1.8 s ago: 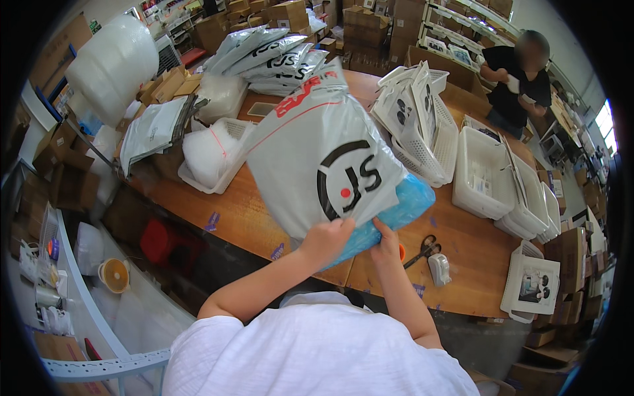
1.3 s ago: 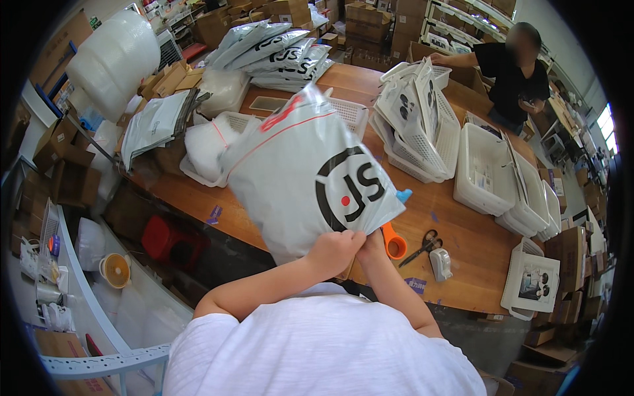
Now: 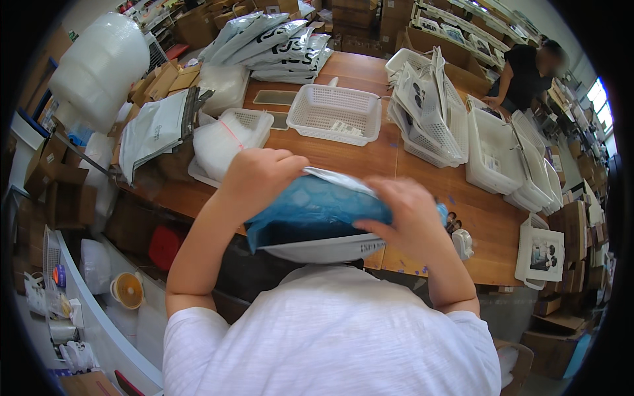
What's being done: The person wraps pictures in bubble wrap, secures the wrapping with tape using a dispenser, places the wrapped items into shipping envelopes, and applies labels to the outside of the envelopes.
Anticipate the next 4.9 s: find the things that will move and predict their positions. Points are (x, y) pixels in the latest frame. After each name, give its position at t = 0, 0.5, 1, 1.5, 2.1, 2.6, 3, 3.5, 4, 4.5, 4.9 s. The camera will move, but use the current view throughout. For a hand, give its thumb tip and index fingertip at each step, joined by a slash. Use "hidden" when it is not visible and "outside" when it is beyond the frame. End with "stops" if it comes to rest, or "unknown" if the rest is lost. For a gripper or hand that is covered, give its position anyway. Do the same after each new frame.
grey SF shipping envelope: (317, 243) (305, 216) (295, 198) (294, 200) (316, 145) (329, 203) (332, 205) (328, 207) (335, 211) (331, 203) (323, 201)
blue bubble-wrapped package: (322, 210) (321, 178) (340, 192) (340, 182) (309, 161) (279, 259) (314, 263) (349, 266) (332, 270) (333, 259) (328, 258)
left hand: (298, 177)/(299, 168) (270, 180)/(257, 180) (288, 155)/(283, 151) (300, 152)/(292, 154) (280, 77)/(274, 73) (361, 249)/(365, 244) (323, 264)/(325, 243) unknown
right hand: (366, 213)/(378, 179) (355, 210)/(368, 197) (344, 168)/(357, 144) (353, 184)/(351, 183) (343, 159)/(343, 169) (342, 275)/(340, 271) (370, 247)/(382, 231) (364, 266)/(367, 266) (373, 274)/(382, 271) (307, 261)/(305, 254) (286, 260)/(284, 255)

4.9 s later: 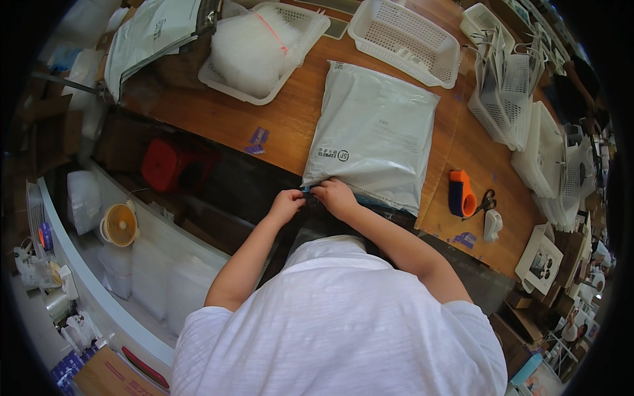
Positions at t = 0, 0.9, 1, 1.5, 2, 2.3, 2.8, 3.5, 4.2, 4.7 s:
grey SF shipping envelope: (372, 137) (365, 139) (364, 140) (367, 137) (366, 134) (364, 136) (370, 139) (370, 128) (363, 128) (366, 125)
blue bubble-wrapped package: (362, 201) (334, 197) (334, 197) hidden hidden hidden hidden hidden hidden hidden
thin adhesive liner strip: (310, 197) (427, 252) (469, 293) hidden hidden hidden hidden hidden hidden hidden
left hand: (305, 201)/(306, 202) (293, 183)/(293, 195) (283, 184)/(284, 194) (294, 196)/(302, 194) (295, 185)/(295, 183) (297, 182)/(294, 182) (296, 185)/(296, 181) (295, 156)/(293, 166) (367, 188)/(381, 173) (304, 174)/(314, 149)
right hand: (318, 199)/(316, 192) (450, 275)/(450, 273) (465, 306)/(470, 305) (413, 218)/(407, 206) (409, 211)/(411, 209) (404, 211)/(407, 210) (407, 207)/(409, 210) (403, 195)/(410, 203) (426, 201)/(427, 208) (374, 190)/(385, 165)

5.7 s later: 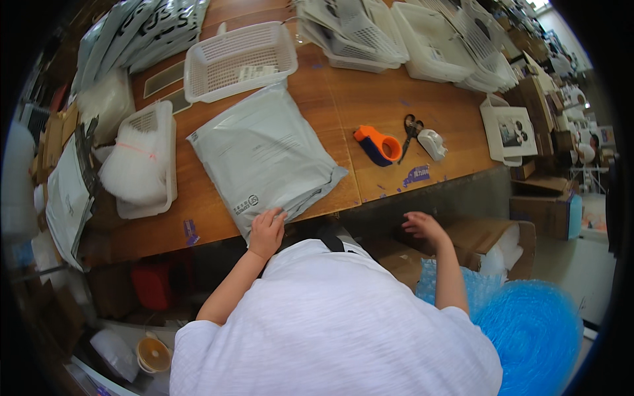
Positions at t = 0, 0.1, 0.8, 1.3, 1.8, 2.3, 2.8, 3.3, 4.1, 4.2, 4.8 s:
grey SF shipping envelope: (266, 158) (268, 156) (284, 156) (284, 156) (284, 156) (284, 150) (280, 155) (342, 145) (261, 164) (260, 163) (243, 151)
orange and blue tape dispenser: (377, 146) (377, 146) (362, 199) (353, 231) (351, 233) (338, 214) (343, 215) (376, 219) (372, 137) stops
left hand: (282, 224)/(284, 213) (285, 216)/(286, 200) (301, 189)/(299, 187) (322, 207)/(330, 212) (321, 212)/(323, 219) (290, 188)/(281, 175) (302, 215)/(304, 195) (302, 200)/(307, 175) (212, 202)/(198, 192) (225, 193)/(208, 181) (247, 135)/(231, 114)
right hand: (411, 217)/(407, 218) (423, 209)/(426, 206) (375, 212)/(375, 205) (364, 250)/(370, 242) (362, 247)/(370, 242) (342, 222)/(349, 219) (347, 223)/(353, 221) (386, 231)/(392, 224) (365, 153)/(371, 138) (354, 152)/(359, 134) (292, 168)/(288, 143)

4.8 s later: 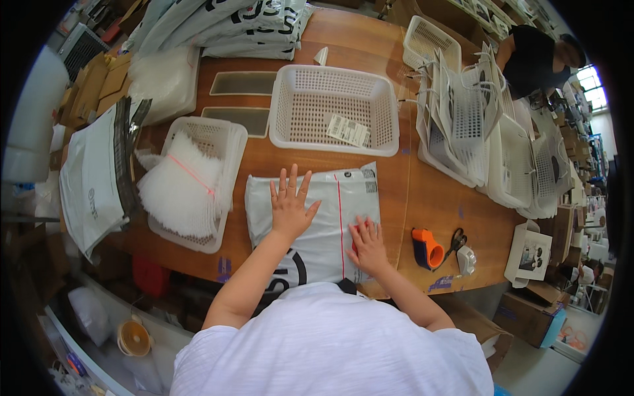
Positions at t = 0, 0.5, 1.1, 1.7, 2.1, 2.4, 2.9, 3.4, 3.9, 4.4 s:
grey SF shipping envelope: (312, 228) (314, 219) (315, 227) (315, 227) (315, 227) (315, 227) (315, 227) (315, 226) (314, 223) (272, 160)
white shipping label: (348, 131) (346, 137) (346, 213) (344, 268) (336, 259) (404, 233) (317, 234) (310, 234) (316, 226) (335, 212)
white label backing paper: hidden hidden hidden hidden (320, 272) (268, 289) hidden hidden hidden hidden
left hand: (318, 205)/(309, 177) (312, 205)/(303, 183) (311, 221)/(311, 218) (312, 290)/(314, 287) (311, 282)/(311, 284) (259, 237)/(267, 251) (303, 237)/(292, 238) (278, 244)/(248, 242) (277, 245)/(255, 240) (182, 249)/(154, 197)
right hand: (347, 251)/(352, 226) (348, 136)/(355, 123) (353, 203)/(346, 196) (346, 261)/(349, 244) (357, 238)/(352, 242) (420, 227)/(417, 229) (317, 282)/(321, 274) (321, 240)/(328, 210) (348, 226)/(357, 209) (398, 230)/(396, 221)

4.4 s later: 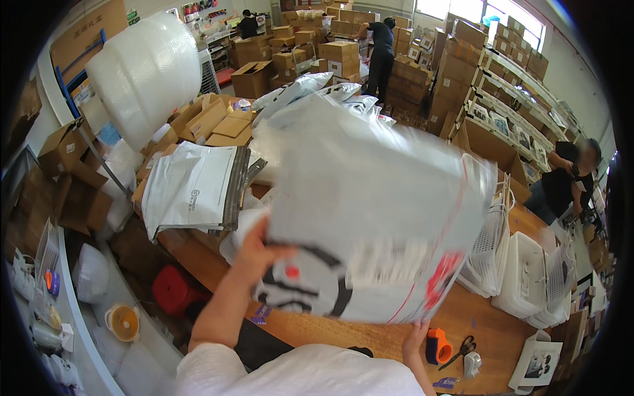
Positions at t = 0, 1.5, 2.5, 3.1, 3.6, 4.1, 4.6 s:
grey SF shipping envelope: (371, 218) (301, 84) stops
white perforated plastic basket: (391, 223) (391, 223) (391, 223) (383, 220) (383, 154) (460, 152) (471, 176)
left hand: (295, 249)/(289, 214) (327, 305)/(326, 302) (258, 304)/(262, 308) (319, 242)/(312, 233) (343, 165)/(346, 166) (451, 157)/(450, 164) (414, 255)/(412, 260)
right hand: (418, 318)/(417, 312) (321, 322)/(317, 310) (390, 349)/(395, 345) (408, 251)/(406, 247) (458, 287)/(452, 291) (446, 348)/(442, 350) (466, 345)/(462, 346)

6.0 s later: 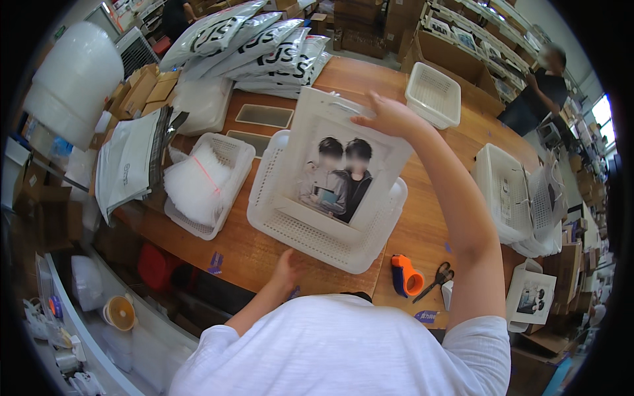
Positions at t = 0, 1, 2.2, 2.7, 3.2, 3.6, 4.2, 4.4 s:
stack of white baskets with paper bags: (325, 213) (266, 157) stops
white paper bag with picture: (337, 170) (300, 211) (332, 241) (321, 246) (308, 250) (319, 244) (328, 233) (325, 243)
clear bubble wrap pouch: hidden (181, 380) (204, 237) (218, 229) (215, 234) (212, 229) (223, 240) (221, 242)
left hand: (289, 248)/(296, 249) (196, 318)/(200, 316) (244, 241)/(237, 234) (241, 222)/(244, 223) (243, 236)/(242, 233) (219, 222)/(219, 217) (255, 230)/(253, 231) (250, 226)/(249, 228)
right hand: (362, 120)/(369, 96) (315, 250)/(314, 232) (326, 269)/(331, 257) (340, 260)/(342, 250) (322, 264)/(324, 253) (328, 266)/(332, 252) (332, 275)/(339, 263) (332, 271)/(336, 258)

